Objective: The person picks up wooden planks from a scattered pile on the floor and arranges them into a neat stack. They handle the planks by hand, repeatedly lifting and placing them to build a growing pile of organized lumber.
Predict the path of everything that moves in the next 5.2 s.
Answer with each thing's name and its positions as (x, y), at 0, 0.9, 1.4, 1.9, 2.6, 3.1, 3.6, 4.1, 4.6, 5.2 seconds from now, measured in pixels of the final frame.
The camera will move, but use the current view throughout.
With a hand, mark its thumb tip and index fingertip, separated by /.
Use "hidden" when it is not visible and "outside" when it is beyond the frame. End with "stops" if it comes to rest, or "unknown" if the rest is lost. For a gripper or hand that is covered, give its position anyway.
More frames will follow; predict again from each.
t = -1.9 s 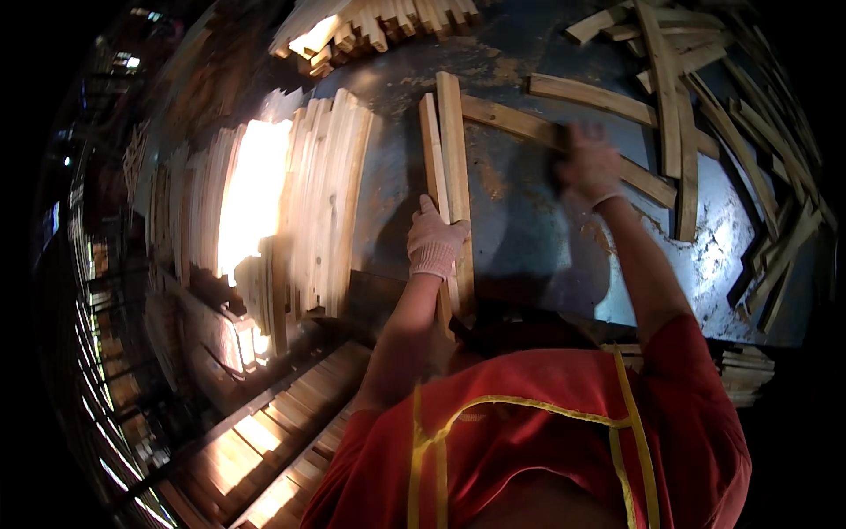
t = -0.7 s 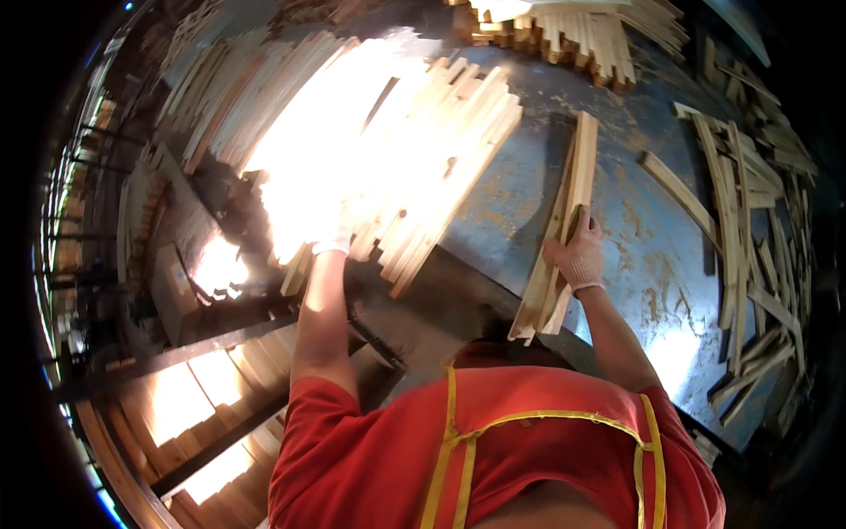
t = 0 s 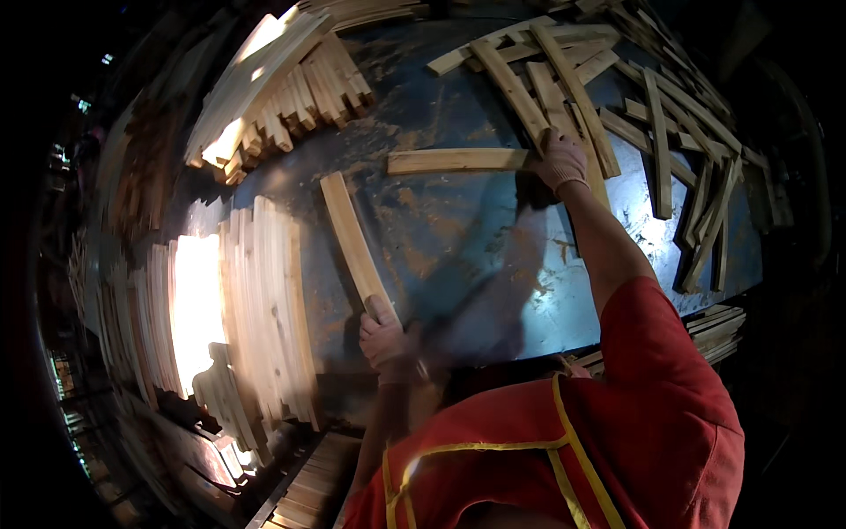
pair of wooden planks: (368, 271) (305, 313) (314, 329) (314, 329) (314, 329) hidden hidden hidden hidden hidden
wooden plank: (465, 160) (465, 160) (465, 160) (465, 160) (465, 160) (410, 253) (379, 268) (451, 239) (428, 263) (324, 315)
wooden plank: (571, 152) (587, 200) (657, 47) hidden hidden hidden hidden hidden hidden hidden
wooden plank: (578, 95) (578, 95) (578, 95) (556, 129) (382, 292) (326, 326) (334, 329) (334, 329) (334, 329) hidden
wooden plank: hidden hidden hidden hidden (609, 194) (609, 194) (574, 197) (491, 223) (462, 258) (352, 322)
wooden plank: hidden hidden hidden hidden hidden (611, 100) (611, 100) (609, 99) (540, 182) (561, 100)
left hand: (408, 325)/(364, 299) (332, 350)/(295, 327) (438, 321)/(415, 280) (525, 255)/(490, 236) (408, 326)/(384, 316) (346, 361)/(308, 351) (423, 298)/(377, 285) (494, 278)/(459, 267) (466, 311)/(436, 300) (363, 360)/(323, 341)
right hand: (519, 154)/(535, 136) (586, 280)/(611, 250) (666, 106)/(657, 95) (553, 158)/(564, 140) (439, 307)/(423, 276) (457, 300)/(458, 270) (550, 221)/(557, 204) (583, 106)/(603, 111) (506, 285)/(501, 272) (589, 210)/(608, 197)

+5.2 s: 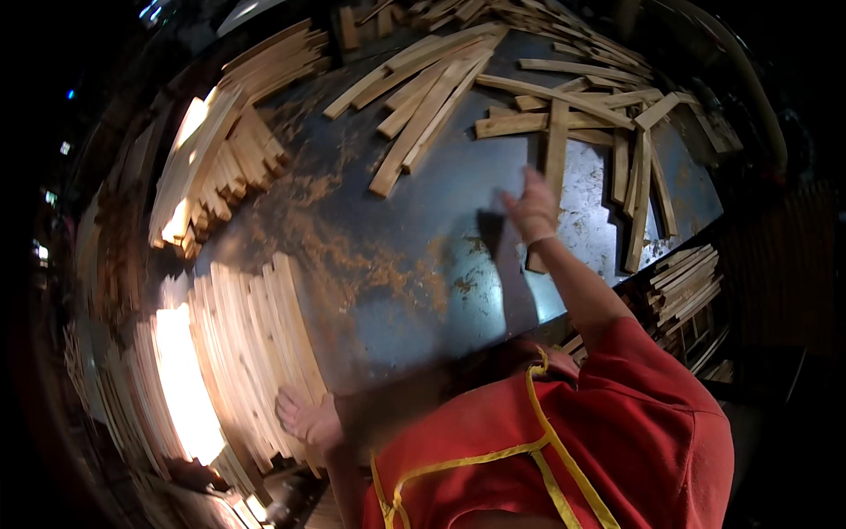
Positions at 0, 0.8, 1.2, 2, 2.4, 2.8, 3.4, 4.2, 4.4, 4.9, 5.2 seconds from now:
wooden plank: (447, 108) (464, 94) (464, 165) (307, 354) hidden hidden hidden hidden hidden hidden hidden
wooden plank: (415, 130) (439, 104) (444, 191) (293, 359) hidden hidden hidden hidden hidden hidden hidden
pair of wooden planks: (555, 98) (559, 87) (544, 127) (327, 340) hidden hidden hidden hidden hidden hidden hidden
wooden plank: hidden (594, 195) (594, 195) (594, 195) (580, 203) (472, 232) (422, 284) (320, 344) (320, 345) hidden hidden
wooden plank: hidden hidden hidden (645, 189) (645, 189) (640, 197) (452, 284) (346, 331) (344, 343) (344, 343) hidden
wooden plank: hidden hidden hidden hidden hidden hidden (558, 128) (548, 121) (544, 141) (455, 287) (373, 335)
wooden plank: hidden hidden hidden hidden hidden hidden hidden hidden (552, 151) (563, 203) (558, 221)
left hand: (326, 390)/(287, 378) (424, 164)/(389, 145) (449, 250)/(437, 253) (387, 391)/(344, 374) (449, 343)/(420, 311) (484, 285)/(457, 249) (449, 326)/(426, 296) (367, 373)/(336, 357) (366, 379)/(334, 362) (451, 303)/(459, 289) (399, 372)/(368, 359)
right hand: (501, 202)/(520, 185) (584, 128)/(587, 100) (542, 150)/(536, 147) (355, 352)/(347, 334) (576, 220)/(586, 203) (630, 172)/(643, 175) (440, 265)/(440, 261) (490, 135)/(492, 102) (531, 166)/(521, 140) (482, 303)/(443, 276) (558, 245)/(529, 218)

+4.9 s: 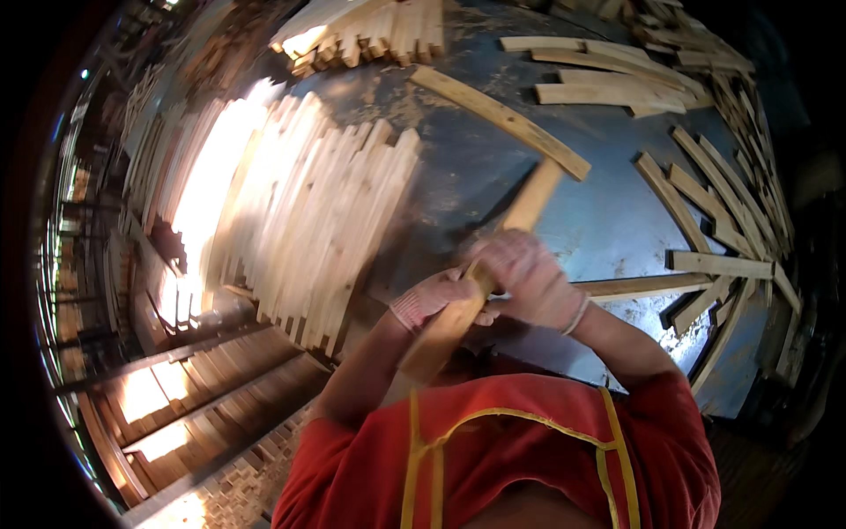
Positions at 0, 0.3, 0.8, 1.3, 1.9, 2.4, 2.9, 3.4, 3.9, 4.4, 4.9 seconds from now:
knotty wooden plank: (502, 119) (502, 119) (502, 119) (479, 181) (450, 210) (387, 230) hidden hidden hidden hidden hidden
wooden plank: (486, 271) (393, 249) (365, 248) hidden hidden hidden hidden hidden hidden hidden hidden
wooden plank: (634, 286) (619, 293) (455, 220) (407, 226) (383, 229) hidden hidden hidden hidden hidden hidden
wooden plank: (720, 264) (720, 264) (720, 264) (720, 264) (720, 264) (720, 264) (720, 264) (649, 260) (472, 222) (435, 237) hidden
wooden plank: hidden hidden (700, 191) (700, 191) (690, 200) (454, 236) (407, 227) (420, 237) hidden hidden hidden
wooden plank: hidden hidden hidden (732, 291) (732, 291) (732, 291) (732, 293) (627, 262) (469, 229) (445, 249) hidden
wooden plank: hidden hidden hidden hidden hidden hidden hidden (727, 269) (727, 269) (639, 257) (603, 240)
wooden plank: hidden hidden hidden hidden (680, 221) (680, 221) (680, 221) (680, 221) (680, 221) (680, 221) (660, 214)
left hand: (472, 280)/(491, 274) (389, 294)/(374, 264) (477, 264)/(444, 222) (445, 242)/(411, 204) (454, 241)/(443, 206) (445, 271)/(437, 249) (393, 260)/(383, 221) (476, 286)/(466, 240) (445, 295)/(424, 266) (513, 292)/(506, 244) (536, 288)/(529, 251)
right hand: (498, 302)/(486, 253) (602, 311)/(599, 268) (459, 198)/(475, 188) (517, 239)/(523, 209) (655, 255)/(674, 246) (514, 307)/(527, 280) (702, 299)/(714, 272) (626, 287)/(631, 252) (602, 281)/(608, 249) (658, 240)/(664, 221) (680, 272)/(685, 245)

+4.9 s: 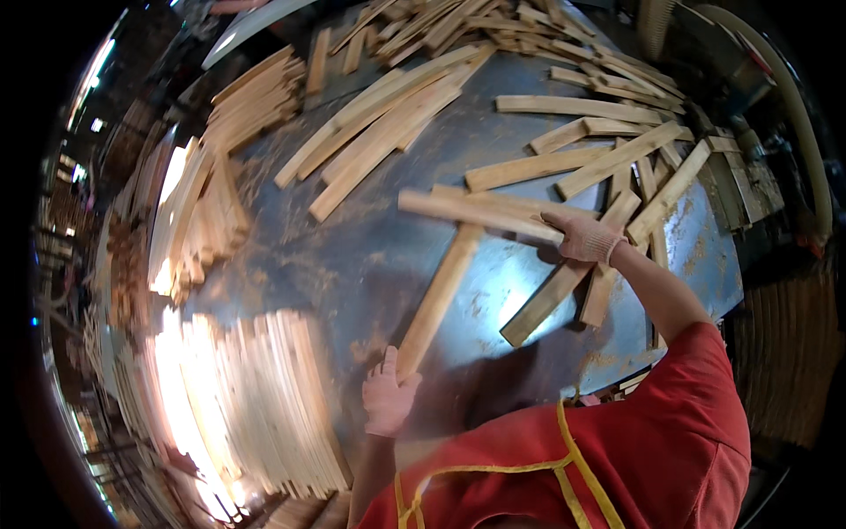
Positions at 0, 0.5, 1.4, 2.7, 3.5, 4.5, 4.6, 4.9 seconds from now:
wooden plank: (436, 302) (362, 371) hidden hidden hidden hidden hidden hidden
wooden plank: (496, 216) (377, 360) hidden hidden hidden hidden hidden hidden
wooden plank: (568, 271) (568, 271) (440, 327) (347, 408) hidden hidden hidden hidden
wooden plank: (657, 254) (657, 254) (643, 270) (440, 320) (360, 405) hidden hidden hidden
bundle of pale planks: hidden hidden hidden (308, 414) (320, 420) (352, 395) (355, 391) (296, 356)
left hand: (415, 375)/(392, 349) (395, 430)/(366, 411) (438, 376)/(424, 357) (440, 370)/(405, 346) (356, 411)/(321, 407) (335, 404)/(325, 408) (339, 394)/(323, 399) (288, 365)/(258, 357)
right hand: (550, 254)/(541, 221) (444, 398)/(427, 369) (640, 207)/(657, 209) (416, 310)/(422, 263) (544, 220)/(540, 202) (380, 367)/(385, 332) (377, 365)/(386, 332) (341, 329)/(347, 293)

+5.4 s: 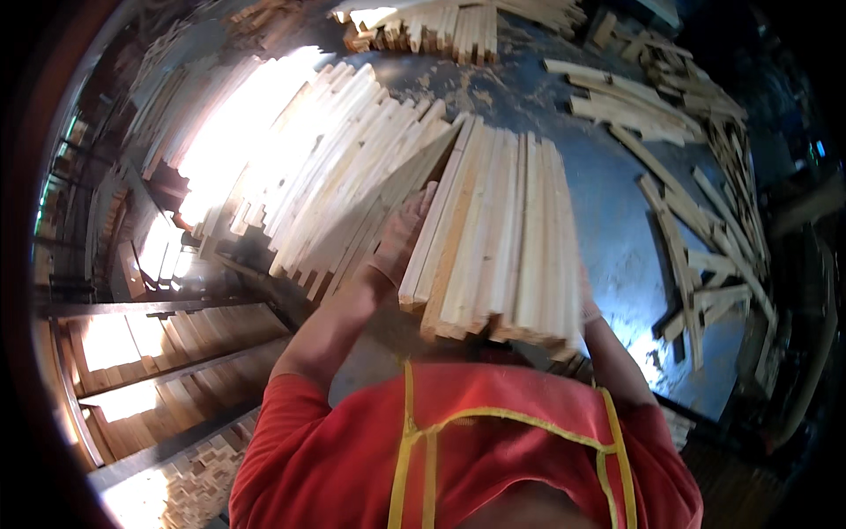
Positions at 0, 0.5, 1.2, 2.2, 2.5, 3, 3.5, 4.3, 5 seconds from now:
bundle of pale planks: (496, 231) (459, 243) (461, 231) (437, 221) (472, 229) (471, 185) outside outside outside
left hand: (432, 219)/(436, 191) (365, 307)/(360, 298) (419, 259)/(409, 243) (326, 284)/(340, 285) (394, 307)/(389, 297) (413, 254)/(384, 217) (369, 14)/(364, 15) (271, 204)/(268, 206) (306, 267)/(321, 267)
right hand: (550, 259)/(549, 236) (509, 273)/(508, 246) (513, 242)/(513, 232) (506, 249)/(524, 229) (547, 237)/(551, 228) (546, 220)/(545, 215) outside (537, 167)/(535, 163) (397, 194)/(398, 193)

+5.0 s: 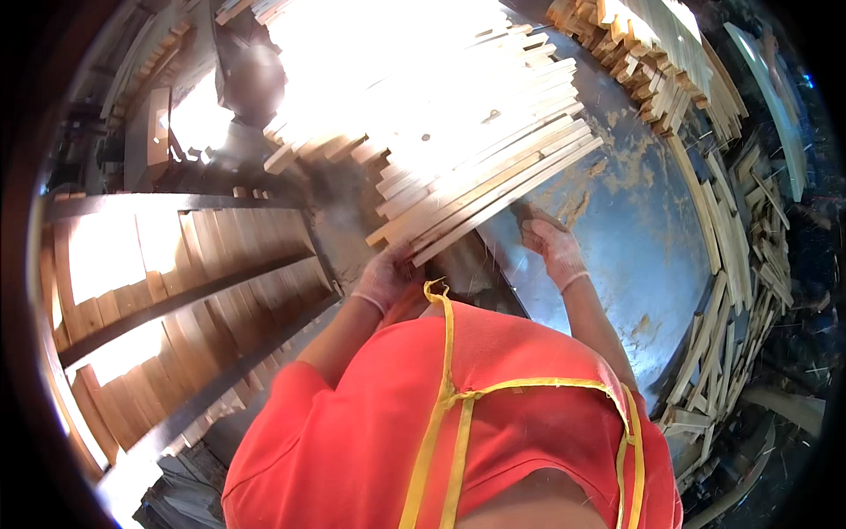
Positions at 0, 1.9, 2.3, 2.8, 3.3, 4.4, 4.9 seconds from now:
row of pale planks: (476, 165) (500, 123) (556, 156) stops
wooden plank: hidden (699, 423) (687, 416) (657, 359) (610, 301) hidden hidden
wooden plank: hidden hidden (685, 431) (669, 399) (695, 294) (665, 189) (491, 88)
left hand: (404, 240)/(416, 243) (409, 154)/(421, 109) (508, 246)/(536, 214) (550, 298)/(577, 269) (607, 335)/(617, 289) (594, 279)/(602, 229) (438, 125)/(447, 92)
right hand: (539, 222)/(533, 213) (517, 194)/(533, 188) (676, 403)/(668, 430) (670, 392)/(664, 390) (573, 343)/(575, 313) (662, 212)/(672, 186) (617, 270)/(624, 256)

